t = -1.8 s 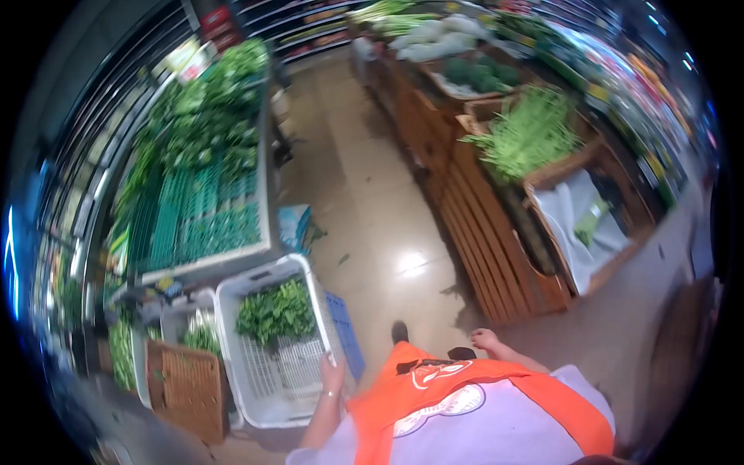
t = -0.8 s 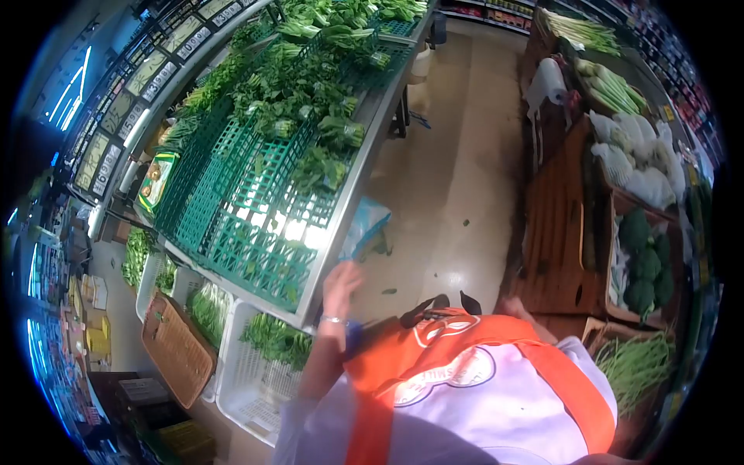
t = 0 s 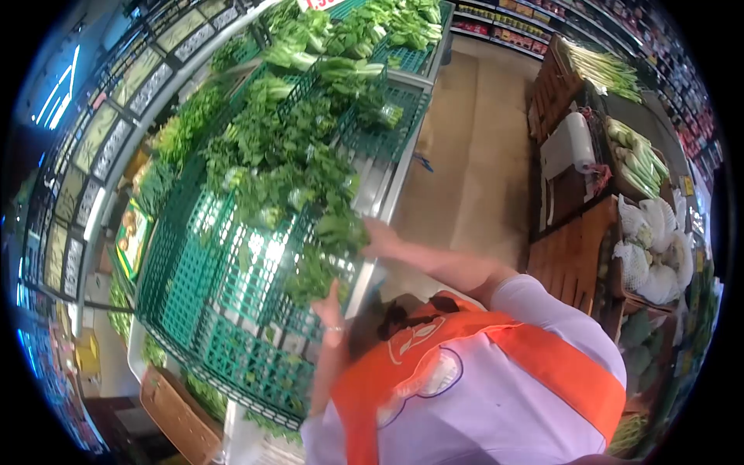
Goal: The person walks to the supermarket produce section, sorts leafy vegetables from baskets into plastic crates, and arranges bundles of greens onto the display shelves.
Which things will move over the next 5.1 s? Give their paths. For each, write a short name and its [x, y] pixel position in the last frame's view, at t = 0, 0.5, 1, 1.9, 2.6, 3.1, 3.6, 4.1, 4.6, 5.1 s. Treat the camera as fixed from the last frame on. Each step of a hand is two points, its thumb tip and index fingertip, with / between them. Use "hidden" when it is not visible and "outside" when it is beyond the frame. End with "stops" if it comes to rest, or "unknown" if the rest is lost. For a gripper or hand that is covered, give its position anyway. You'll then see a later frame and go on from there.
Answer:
bundle of flowering choy sum: [312, 277] [320, 263] [322, 246] [309, 291] [361, 452] outside outside outside outside outside
bundle of broad-leaf greens: [341, 230] [323, 237] [333, 193] [315, 224] [331, 414] outside outside outside outside [300, 446]
small bundle of dark greens: [379, 113] [379, 113] [379, 113] [372, 106] [316, 352] [293, 446] outside [316, 444] [307, 460] [307, 460]
left hand: [337, 282]/[320, 279] [326, 271]/[332, 254] [357, 217]/[340, 213] [320, 274]/[319, 237] outside/[339, 438] outside outside outside outside outside
right hand: [361, 251]/[364, 217] [349, 243]/[339, 224] [376, 169]/[364, 172] [384, 122]/[385, 99] [336, 348]/[334, 358] [302, 447]/[305, 449] outside/[286, 464] [328, 443]/[310, 436] outside [305, 445]/[293, 434]

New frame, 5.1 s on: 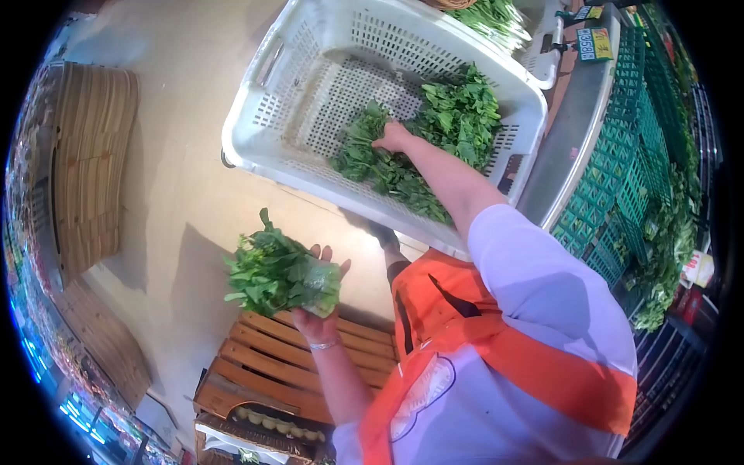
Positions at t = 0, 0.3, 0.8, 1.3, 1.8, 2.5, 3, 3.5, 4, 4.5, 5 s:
bundle of flowering choy sum: [282, 273] [299, 228] [367, 63] [385, 104] hidden hidden hidden hidden hidden hidden hidden
bundle of leafy greens: [656, 221] [656, 221] [656, 221] [656, 221] [656, 221] [656, 221] [664, 217] [643, 138] [403, 85] [442, 72] hidden
left hand: [293, 310]/[295, 251] [324, 255]/[316, 225] [360, 209]/[339, 184] [399, 274]/[390, 250] [465, 312]/[462, 288] [523, 315]/[515, 307] [500, 299]/[491, 292] [331, 189]/[288, 216] [324, 178]/[292, 187] [323, 181]/[290, 189] [312, 191]/[301, 180]
right hand: [372, 148]/[385, 124] [367, 147]/[391, 114] [374, 90]/[395, 55] [405, 114]/[401, 88] [353, 224]/[337, 197] [659, 238]/[663, 235] [657, 229]/[658, 232] [666, 198]/[651, 150] [422, 95]/[422, 74] [415, 138]/[391, 117] [641, 239]/[638, 209]

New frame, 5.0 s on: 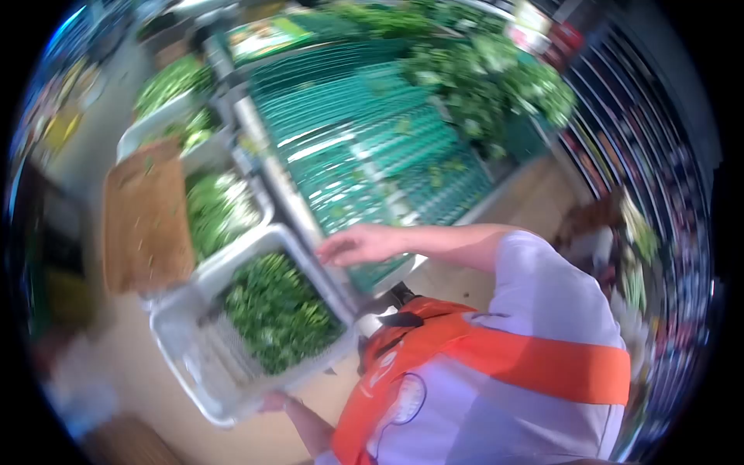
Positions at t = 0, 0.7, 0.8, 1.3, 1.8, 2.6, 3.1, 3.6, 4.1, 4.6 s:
bundle of leafy greens: hidden [499, 127] [500, 124] [504, 110] [496, 132] [356, 376] [290, 464] [283, 435] [199, 365] [214, 367]
bundle of leafy greens: [467, 118] [467, 118] [467, 118] [467, 118] [464, 112] [410, 122] [233, 362] [236, 380] [230, 385] [230, 385]
left hand: [271, 396]/[262, 397] [438, 184]/[424, 177] [483, 173]/[468, 163] [493, 141]/[489, 141] [486, 165]/[468, 161] [360, 378]/[349, 362] [319, 454]/[310, 446] [320, 426]/[317, 420] [252, 390]/[237, 400] [255, 390]/[237, 392]
right hand: [339, 263]/[319, 253] [489, 149]/[508, 136] [491, 148]/[504, 136] [503, 129]/[493, 117] [469, 118]/[471, 106] [431, 136]/[408, 117] [251, 365]/[216, 342] [261, 379]/[238, 376] [221, 359]/[203, 339] [232, 383]/[213, 366]

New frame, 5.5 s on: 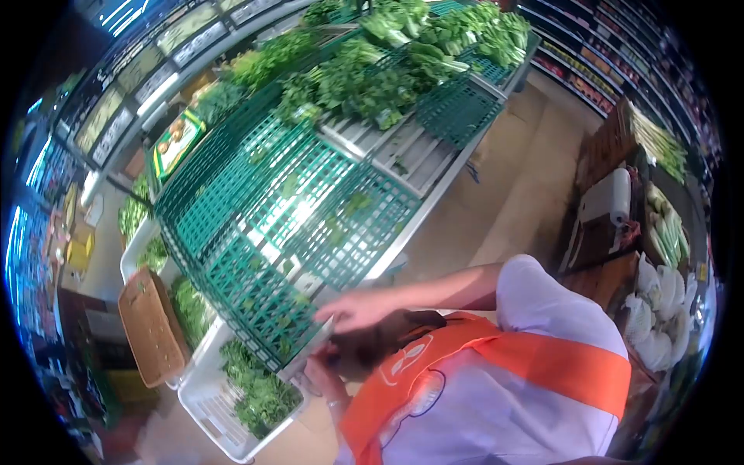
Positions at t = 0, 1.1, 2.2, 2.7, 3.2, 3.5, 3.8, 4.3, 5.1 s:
large bunch of bundled greens: [374, 102] [373, 75] [390, 46] [351, 65] [351, 145] [359, 451] outside outside outside
bundle of dark leafy greens: hidden [434, 84] [434, 84] [417, 85] [349, 136] [335, 320] [296, 379] [220, 403] [237, 403]
left hand: [311, 354]/[324, 343] [376, 115]/[367, 120] [365, 85]/[372, 75] [326, 133]/[329, 118] [371, 213]/[346, 208] [387, 420]/[360, 410] outside outside [256, 456]/[242, 459]
right hand: [339, 331]/[316, 318] [376, 99]/[377, 100] [430, 58]/[425, 40] [437, 81]/[437, 61] [385, 110]/[360, 129] [359, 329]/[341, 347] [308, 389]/[310, 401] [225, 411]/[217, 398] [241, 396]/[232, 392]

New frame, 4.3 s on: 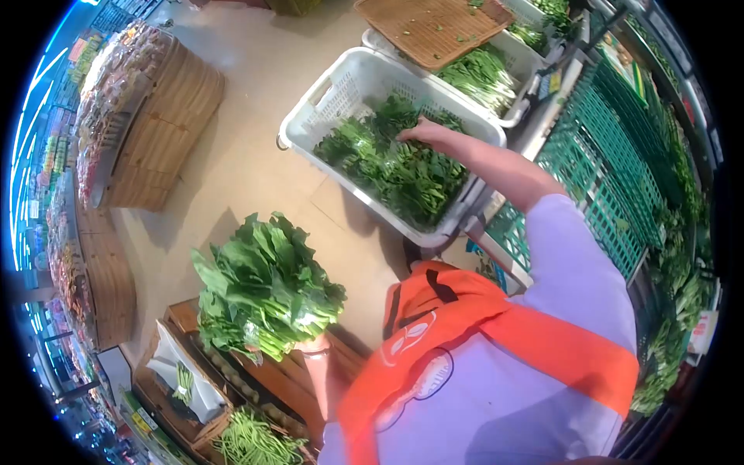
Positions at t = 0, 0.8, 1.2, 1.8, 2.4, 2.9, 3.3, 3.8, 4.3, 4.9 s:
large bunch of bundled greens: [267, 288] [277, 155] [306, 114] [382, 137] [370, 141] [363, 112] [370, 119] [399, 124] hidden hidden
bundle of dark leafy greens: [393, 122] [357, 123] [353, 75] hidden hidden hidden hidden hidden hidden hidden
left hand: [270, 318]/[279, 289] [302, 165]/[293, 147] [300, 126]/[307, 117] [382, 119]/[384, 110] [364, 147]/[371, 124] [365, 125]/[363, 121] [365, 133]/[365, 140] [365, 162]/[363, 146] [362, 174]/[360, 155] [489, 308]/[492, 304]
right hand: [399, 139]/[404, 120] [371, 129]/[371, 117] [343, 93]/[349, 93] [424, 132]/[444, 118] [377, 99]/[373, 81] [379, 101]/[397, 91] [378, 131]/[390, 109] [425, 128]/[415, 105] [367, 204]/[364, 183] [499, 366]/[509, 352]

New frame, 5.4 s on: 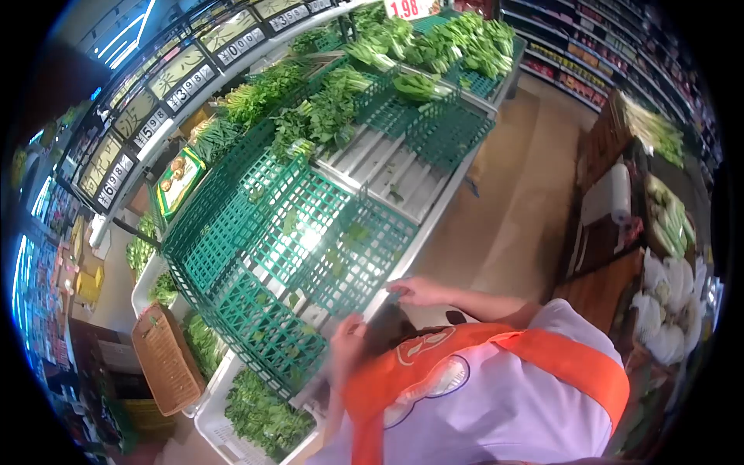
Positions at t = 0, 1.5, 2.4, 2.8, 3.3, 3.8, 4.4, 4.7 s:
bundle of flowering choy sum: [293, 137] [306, 178] [246, 223] [249, 281] [251, 286] [255, 276] [262, 279] [287, 348]
bundle of broad-leaf greens: hidden [291, 135] [247, 167] [252, 244] [255, 264] [257, 260] [265, 261] [278, 328]
loose leafy sprig: hidden [268, 143] [258, 181] [255, 195] [259, 142] [283, 113] hidden hidden
small bunch of dark greens: hidden [294, 121] [294, 121] [294, 121] [294, 121] [299, 118] [328, 110] [325, 111]
left hand: [362, 327]/[357, 316] [307, 170]/[310, 168] [253, 214]/[253, 200] [269, 267]/[265, 253] [273, 286]/[267, 270] [275, 282]/[272, 269] [275, 285]/[270, 269] [306, 352]/[291, 336]
right hand: [400, 299]/[391, 287] [298, 142]/[308, 141] [261, 158]/[256, 165] [259, 202]/[261, 197] [261, 148]/[256, 152] [289, 117]/[279, 108] [325, 109]/[327, 96] [321, 108]/[318, 105]

